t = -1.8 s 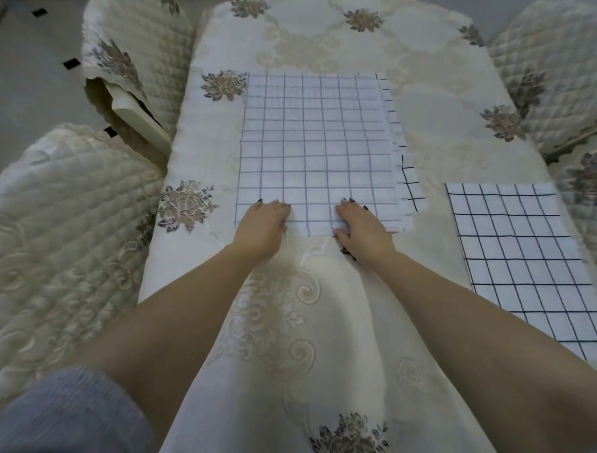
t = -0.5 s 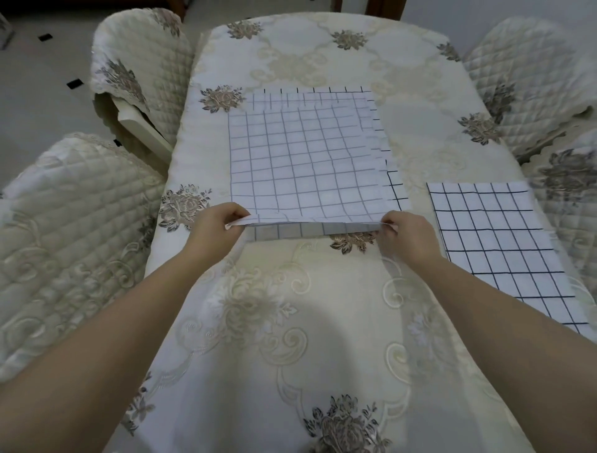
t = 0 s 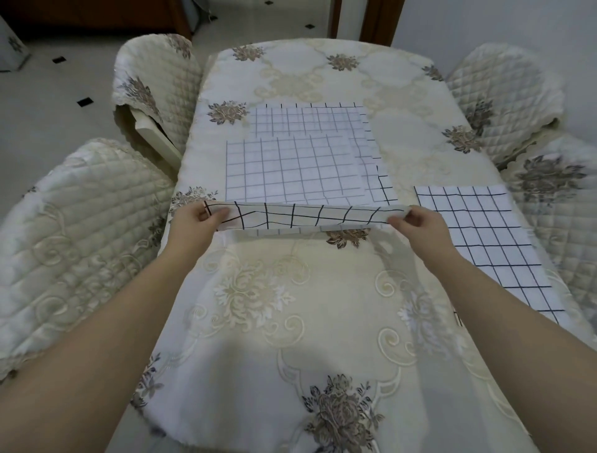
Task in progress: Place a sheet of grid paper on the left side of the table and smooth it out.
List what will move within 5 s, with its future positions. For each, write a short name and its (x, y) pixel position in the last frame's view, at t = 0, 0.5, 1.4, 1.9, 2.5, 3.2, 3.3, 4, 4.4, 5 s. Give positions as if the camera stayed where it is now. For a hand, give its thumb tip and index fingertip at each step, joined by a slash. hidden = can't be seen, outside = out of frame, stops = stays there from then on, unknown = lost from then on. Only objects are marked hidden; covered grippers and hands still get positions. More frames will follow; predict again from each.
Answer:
white grid-patterned sheet: (300, 190) (307, 243) (304, 289) (302, 269) (302, 267) (300, 263) stops
left hand: (227, 211)/(229, 210) (212, 234)/(217, 234) (219, 261)/(211, 280) (231, 235)/(223, 247) (234, 225)/(225, 233) (294, 290)/(290, 275) (293, 294)/(290, 276) (269, 294)/(257, 267) (251, 299)/(232, 272) (285, 254)/(272, 232)
right hand: (388, 219)/(393, 224) (408, 239)/(410, 247) (391, 269)/(401, 284) (375, 241)/(379, 247) (374, 227)/(377, 232) (302, 289)/(303, 275) (300, 290)/(302, 274) (322, 290)/(340, 262) (346, 294)/(366, 267) (293, 250)/(303, 225)

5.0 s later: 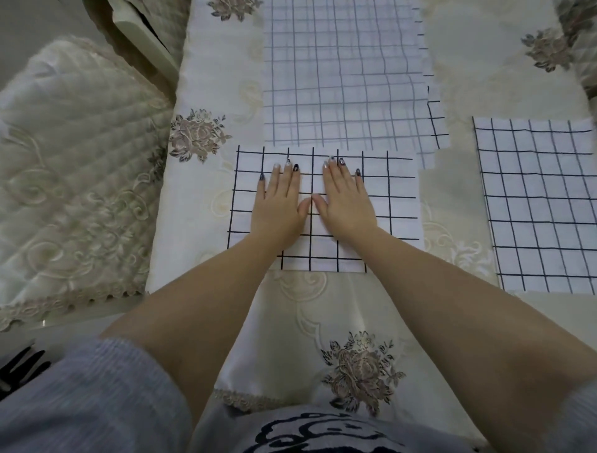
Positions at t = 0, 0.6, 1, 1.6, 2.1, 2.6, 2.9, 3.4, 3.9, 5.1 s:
white grid-patterned sheet: (325, 207) (324, 208) (325, 210) (338, 209) (363, 211) (363, 240) (366, 249) (361, 234) (263, 205) (238, 197)
left hand: (306, 198)/(292, 170) (275, 204)/(252, 180) (238, 217)/(220, 199) (275, 251)/(277, 246) (312, 256)/(318, 257) (285, 208)/(294, 224) (336, 229)/(320, 231) (325, 223)/(308, 215) (215, 207)/(202, 208) (174, 197)/(173, 200)
right hand: (316, 194)/(328, 164) (364, 200)/(388, 172) (303, 278)/(303, 238) (321, 266)/(327, 267) (371, 262)/(371, 262) (400, 282)/(407, 280) (422, 280)/(418, 283) (422, 245)/(418, 251) (320, 194)/(315, 195) (291, 196)/(294, 200)

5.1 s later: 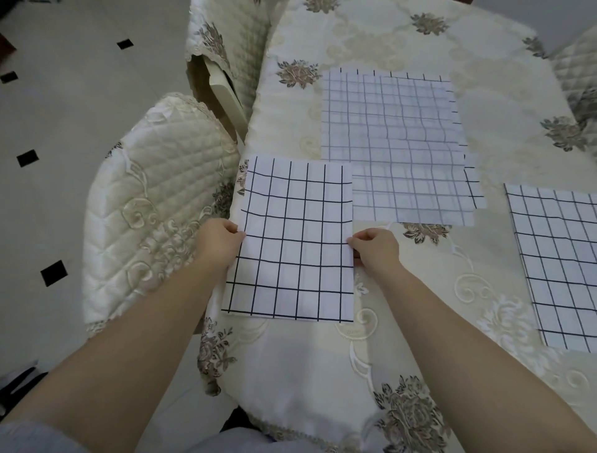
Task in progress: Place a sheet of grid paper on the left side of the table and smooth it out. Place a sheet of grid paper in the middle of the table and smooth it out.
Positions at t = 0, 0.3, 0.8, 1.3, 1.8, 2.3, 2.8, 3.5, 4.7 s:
white grid-patterned sheet: (394, 146) (394, 146) (394, 146) (394, 146) (394, 146) (396, 143) (412, 148) (429, 142) (463, 229)
left hand: (241, 231)/(239, 233) (258, 218)/(249, 205) (372, 227)/(379, 229) (421, 246)/(429, 244) (424, 221)/(418, 203) (426, 227)/(411, 195) (427, 210)/(425, 206) (422, 195)/(421, 194) (405, 215)/(414, 216)
right hand: (346, 239)/(350, 243) (361, 240)/(364, 243) (439, 251)/(435, 248) (488, 261)/(480, 257) (464, 225)/(462, 215) (441, 217)/(442, 199) (462, 203)/(460, 215) (506, 186)/(495, 182) outside

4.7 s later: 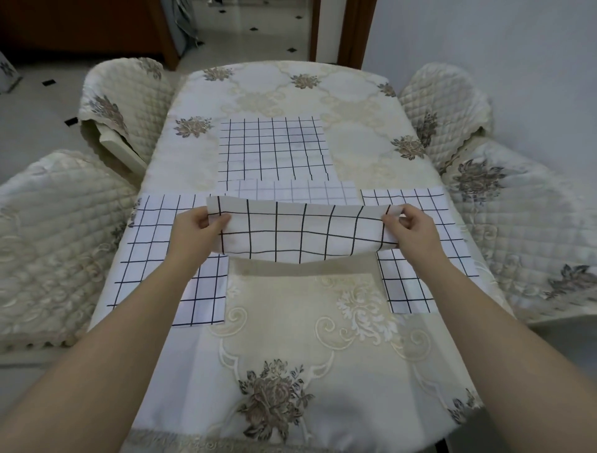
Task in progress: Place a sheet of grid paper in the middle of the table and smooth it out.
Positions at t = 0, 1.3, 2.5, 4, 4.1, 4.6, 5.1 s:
white grid-patterned sheet: (303, 224) (303, 269) (301, 263) stops
left hand: (226, 214)/(230, 214) (243, 233)/(234, 242) (280, 243)/(280, 235) (287, 287)/(280, 268) (287, 287)/(276, 269) (270, 288)/(255, 264) (270, 286)/(260, 264)
right hand: (383, 215)/(382, 219) (364, 235)/(368, 244) (328, 237)/(327, 233) (297, 286)/(307, 269) (296, 286)/(307, 268) (320, 289)/(340, 264) (306, 311)/(312, 284)

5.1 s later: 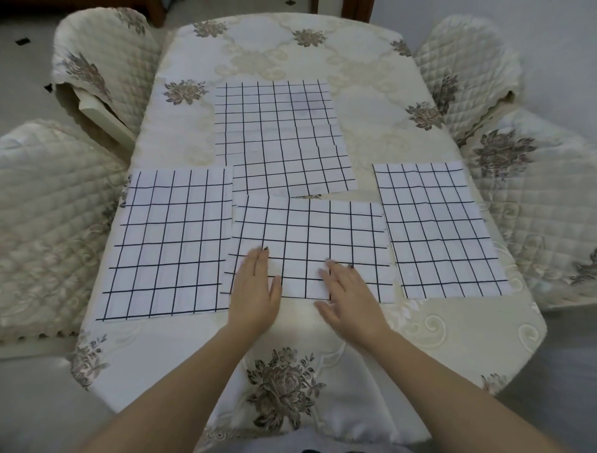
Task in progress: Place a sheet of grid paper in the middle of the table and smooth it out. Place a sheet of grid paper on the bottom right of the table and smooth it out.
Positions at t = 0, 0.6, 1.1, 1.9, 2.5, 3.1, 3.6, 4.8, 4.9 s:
white grid-patterned sheet: (308, 246) (309, 248) (309, 247) (299, 246) (306, 255) (301, 293) (297, 282) outside outside
left hand: (277, 272)/(265, 248) (294, 312)/(304, 312) (298, 307)/(308, 305) (291, 282)/(301, 281) (266, 276)/(269, 272) (251, 277)/(256, 278) (244, 275)/(252, 268) outside outside
right hand: (316, 298)/(322, 269) (323, 296)/(318, 299) (321, 296)/(319, 298) (317, 266)/(314, 277) (401, 234)/(386, 250) (331, 260)/(347, 265) (332, 254)/(344, 257) (12, 433)/(26, 446) outside

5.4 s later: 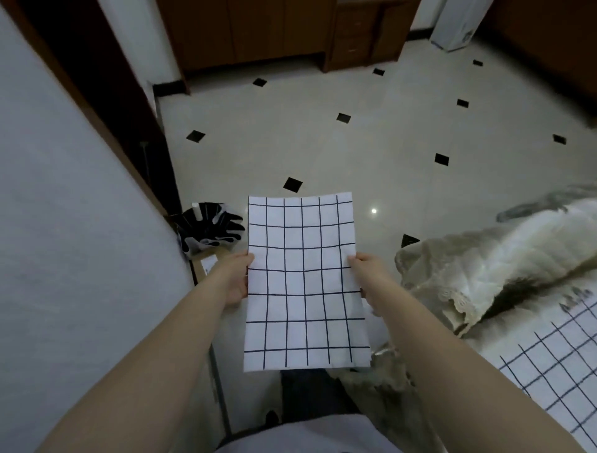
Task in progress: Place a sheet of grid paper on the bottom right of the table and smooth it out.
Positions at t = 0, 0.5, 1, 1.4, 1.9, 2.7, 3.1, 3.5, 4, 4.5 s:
white grid-patterned sheet: (304, 278) (327, 178) (393, 136) (443, 101) (511, 99) outside outside outside outside outside
left hand: (253, 257)/(262, 254) (294, 151)/(300, 151) (371, 106)/(375, 111) (430, 77)/(436, 76) (505, 75)/(507, 81) outside outside outside outside outside
right hand: (350, 257)/(347, 268) (367, 170)/(364, 182) (431, 138)/(423, 144) (480, 111)/(473, 112) (546, 110)/(535, 111) outside outside outside outside outside

